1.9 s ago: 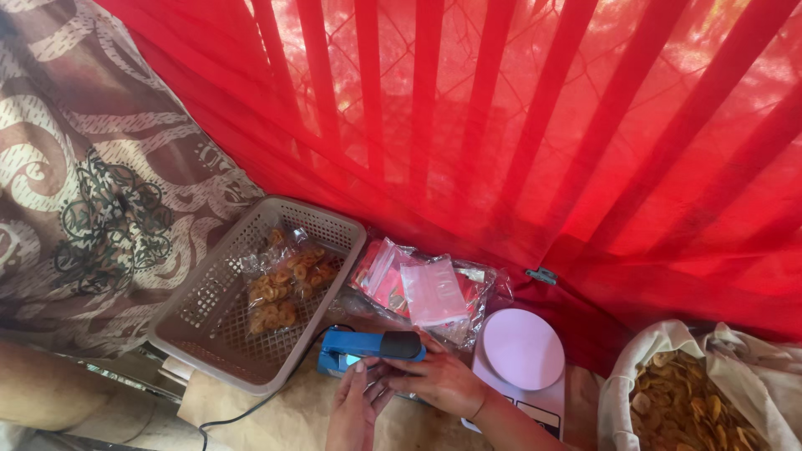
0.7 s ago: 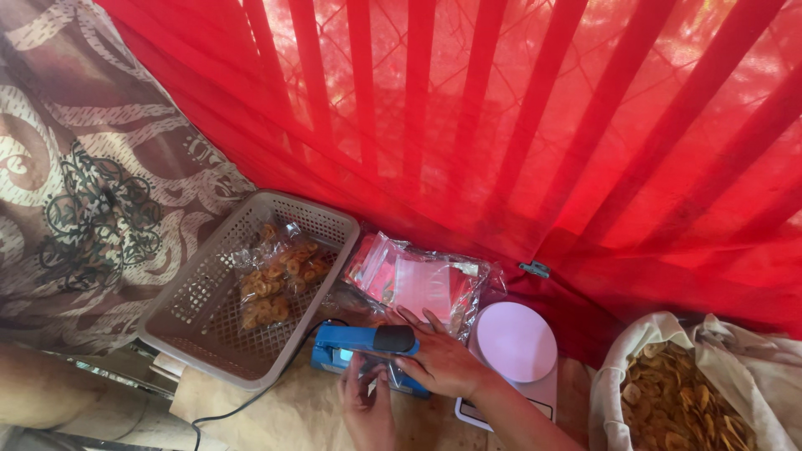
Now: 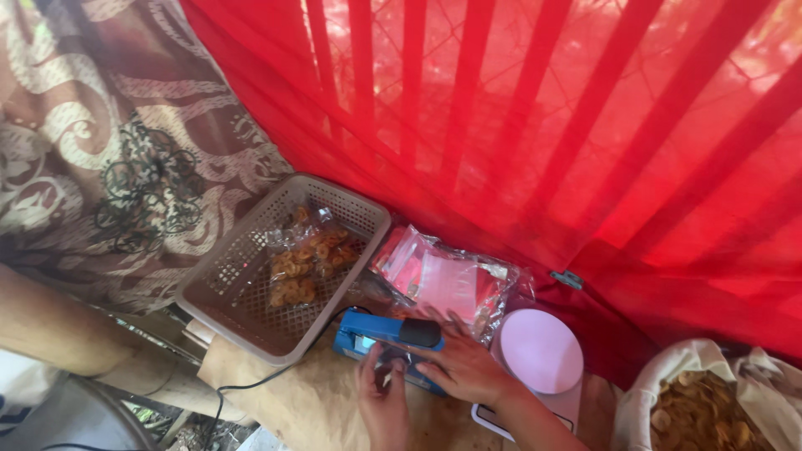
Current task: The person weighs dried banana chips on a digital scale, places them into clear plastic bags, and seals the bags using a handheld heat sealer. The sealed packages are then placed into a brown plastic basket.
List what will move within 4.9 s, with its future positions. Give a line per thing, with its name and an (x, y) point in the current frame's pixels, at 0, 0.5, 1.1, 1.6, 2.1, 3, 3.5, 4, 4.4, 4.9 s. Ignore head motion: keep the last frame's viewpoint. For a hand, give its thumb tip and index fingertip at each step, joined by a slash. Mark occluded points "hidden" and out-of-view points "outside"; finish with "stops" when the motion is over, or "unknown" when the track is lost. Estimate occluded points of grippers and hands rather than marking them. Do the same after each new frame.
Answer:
clear bag filled with banana chips: (403, 351) (401, 346) (406, 344) (405, 347) (408, 323) (411, 322) stops
left hand: (399, 365)/(381, 345) (407, 367)/(379, 341) (406, 366)/(386, 342) (408, 363)/(382, 338) (412, 363)/(381, 336) (410, 362)/(392, 344) (414, 368)/(389, 342) (415, 370)/(384, 342) (413, 363)/(388, 345) (415, 364)/(397, 346)
right hand: (418, 368)/(400, 335) (416, 362)/(398, 333) (410, 360)/(394, 334) (429, 342)/(413, 310) (439, 357)/(434, 331) (443, 362)/(435, 334) stops

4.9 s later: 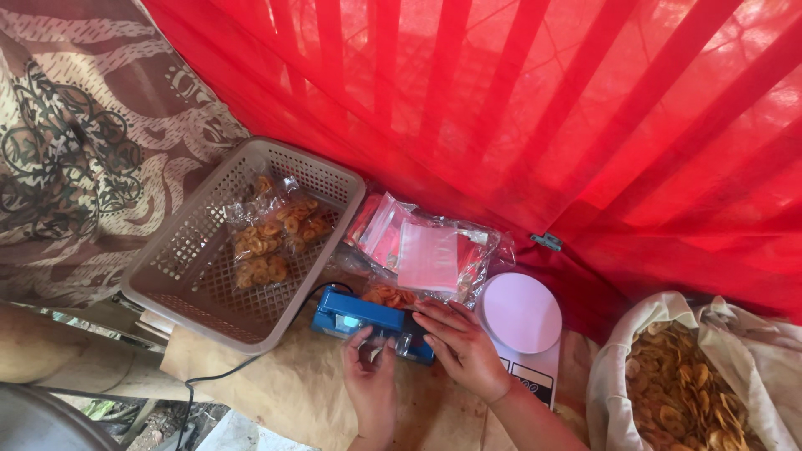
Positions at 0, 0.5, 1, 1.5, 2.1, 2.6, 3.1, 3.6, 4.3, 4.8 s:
clear bag filled with banana chips: (387, 299) (386, 298) (386, 310) (384, 297) (384, 294) (383, 299) (384, 299) (384, 313) (516, 337) (504, 341)
left hand: (391, 345)/(370, 328) (392, 342)/(368, 327) (391, 337)/(367, 323) (392, 340)/(364, 327) (380, 340)/(387, 342) (379, 340)/(387, 347) (381, 341)/(388, 344) (382, 330)/(393, 336) (519, 322)/(509, 300) (529, 348)/(530, 334)
right hand: (427, 338)/(415, 315) (421, 344)/(412, 313) (404, 325)/(393, 294) (415, 345)/(407, 316) (418, 345)/(412, 319) (418, 346)/(413, 320) (420, 345)/(415, 321) (409, 335)/(403, 301) (551, 360)/(537, 342) (543, 353)/(530, 339)

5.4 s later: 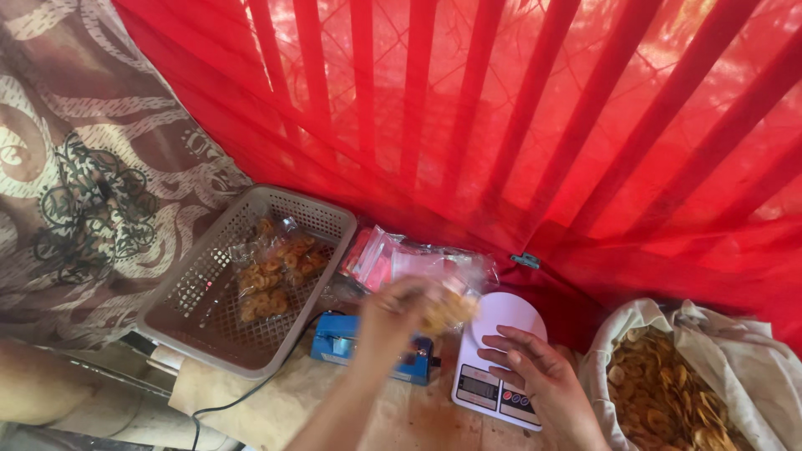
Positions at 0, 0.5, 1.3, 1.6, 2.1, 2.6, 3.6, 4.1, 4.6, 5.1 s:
clear bag filled with banana chips: (447, 304) (307, 240) (313, 249) stops
small clear plastic bag: hidden hidden (443, 313) (470, 329) (573, 344) (578, 363) (574, 363) (560, 360) (603, 381) (609, 382)
banana chip: hidden hidden hidden hidden hidden hidden hidden (717, 384) (619, 362) (619, 366)
left hand: (431, 295)/(437, 282) (321, 220)/(304, 202) (462, 359)/(463, 349) (469, 338)/(456, 303) (538, 347)/(535, 330) (551, 368)/(546, 373) (558, 363)/(573, 360) (553, 359)/(569, 345) (608, 371)/(612, 362) (610, 375)/(620, 370)
right hand: (516, 353)/(499, 336) (456, 338)/(451, 326) (425, 324)/(419, 309) (484, 321)/(481, 313) (610, 352)/(603, 345) (587, 364)/(609, 349) (710, 393)/(702, 377) (719, 392)/(714, 371) (631, 385)/(623, 360) (622, 383)/(621, 350)

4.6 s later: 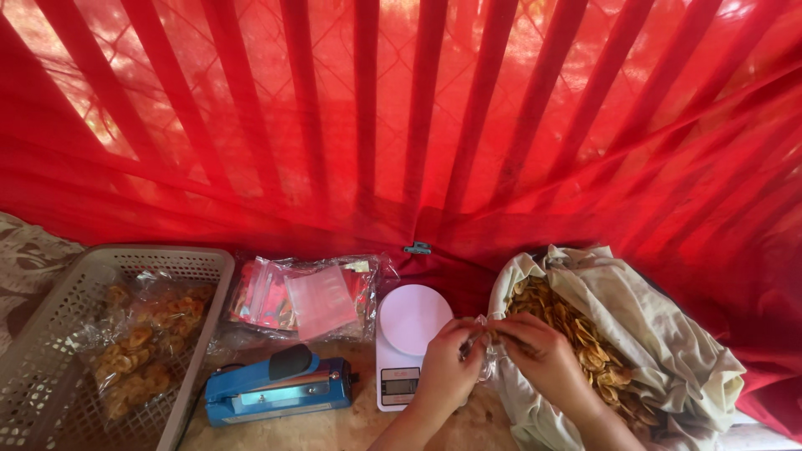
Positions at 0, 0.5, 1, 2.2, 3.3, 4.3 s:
small clear plastic bag: (482, 351) (486, 351) (480, 351) (478, 352) (472, 339) (440, 318)
banana chip: (491, 328) (490, 334) (496, 337) (476, 338) hidden hidden
left hand: (484, 341)/(485, 332) (485, 345)/(492, 336) (484, 340)/(487, 329) (478, 350)/(482, 324) (471, 341)/(470, 319) (438, 317)/(435, 287)
right hand: (505, 345)/(494, 325) (496, 348)/(488, 320) (508, 342)/(498, 328) (489, 353)/(479, 333) (524, 312)/(517, 313) (561, 342)/(567, 336)

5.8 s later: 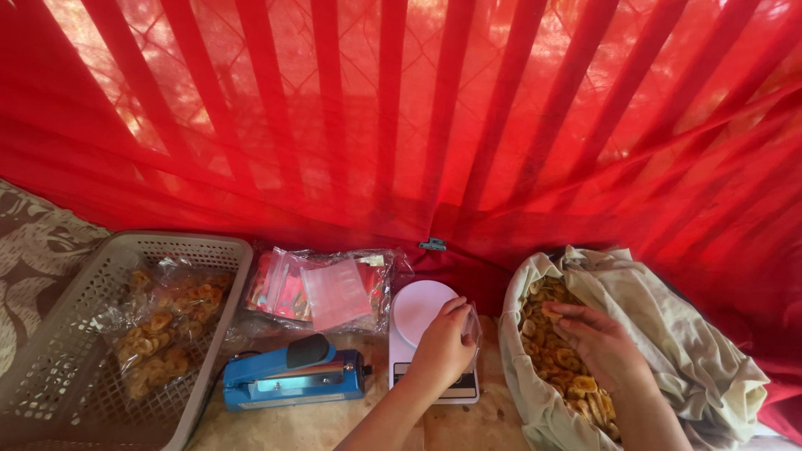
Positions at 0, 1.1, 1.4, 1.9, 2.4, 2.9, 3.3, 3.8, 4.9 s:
small clear plastic bag: (470, 331) (473, 333) (470, 333) (469, 326) (457, 315) (459, 323) (469, 333) (470, 333) (462, 325)
banana chip: (551, 309) (485, 326) (477, 317) hidden hidden hidden hidden hidden hidden
banana chip: hidden hidden hidden hidden hidden (576, 329) (504, 324) (477, 317) hidden
left hand: (466, 337)/(467, 305) (474, 335)/(472, 307) (468, 336)/(469, 305) (475, 331)/(466, 301) (459, 317)/(454, 291) (459, 330)/(457, 301) (469, 340)/(469, 321) (474, 332)/(468, 309) (463, 332)/(460, 300)
right hand: (568, 321)/(555, 310) (491, 330)/(485, 320) (480, 315)/(476, 302) (478, 312)/(470, 297) (574, 335)/(579, 330) (579, 329)/(580, 323) (511, 321)/(509, 318) (476, 310)/(480, 304) (540, 328)/(542, 319)

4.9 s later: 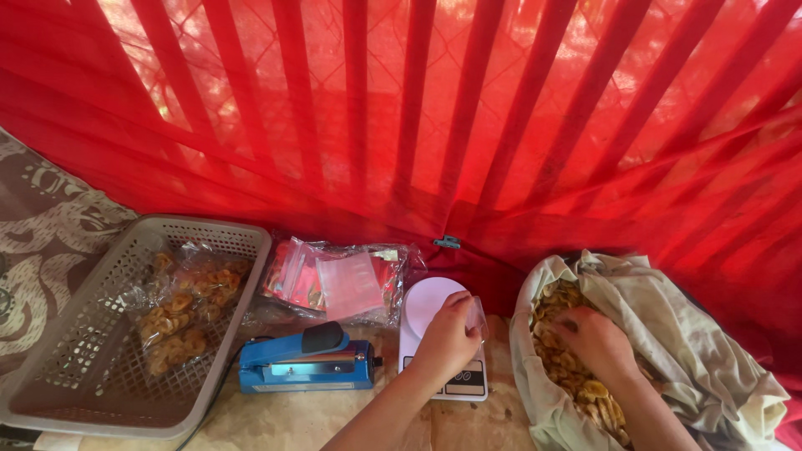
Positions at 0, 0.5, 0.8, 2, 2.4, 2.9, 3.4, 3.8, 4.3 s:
small clear plastic bag: (475, 321) (475, 322) (468, 316) (476, 319) (480, 322) (472, 317) (488, 326) (458, 308) (481, 322)
left hand: (476, 328)/(473, 296) (473, 328)/(473, 301) (468, 323)/(467, 293) (472, 324)/(472, 295) (475, 329)/(474, 297) (466, 323)/(467, 294) (488, 328)/(485, 300) (457, 314)/(456, 283) (477, 327)/(475, 298)
right hand: (553, 328)/(555, 319) (515, 317)/(505, 300) (571, 357)/(574, 343) (556, 327)/(556, 321) (504, 303)/(502, 294) (580, 349)/(574, 335) (498, 311)/(497, 298) (574, 338)/(581, 329) (506, 309)/(501, 299)

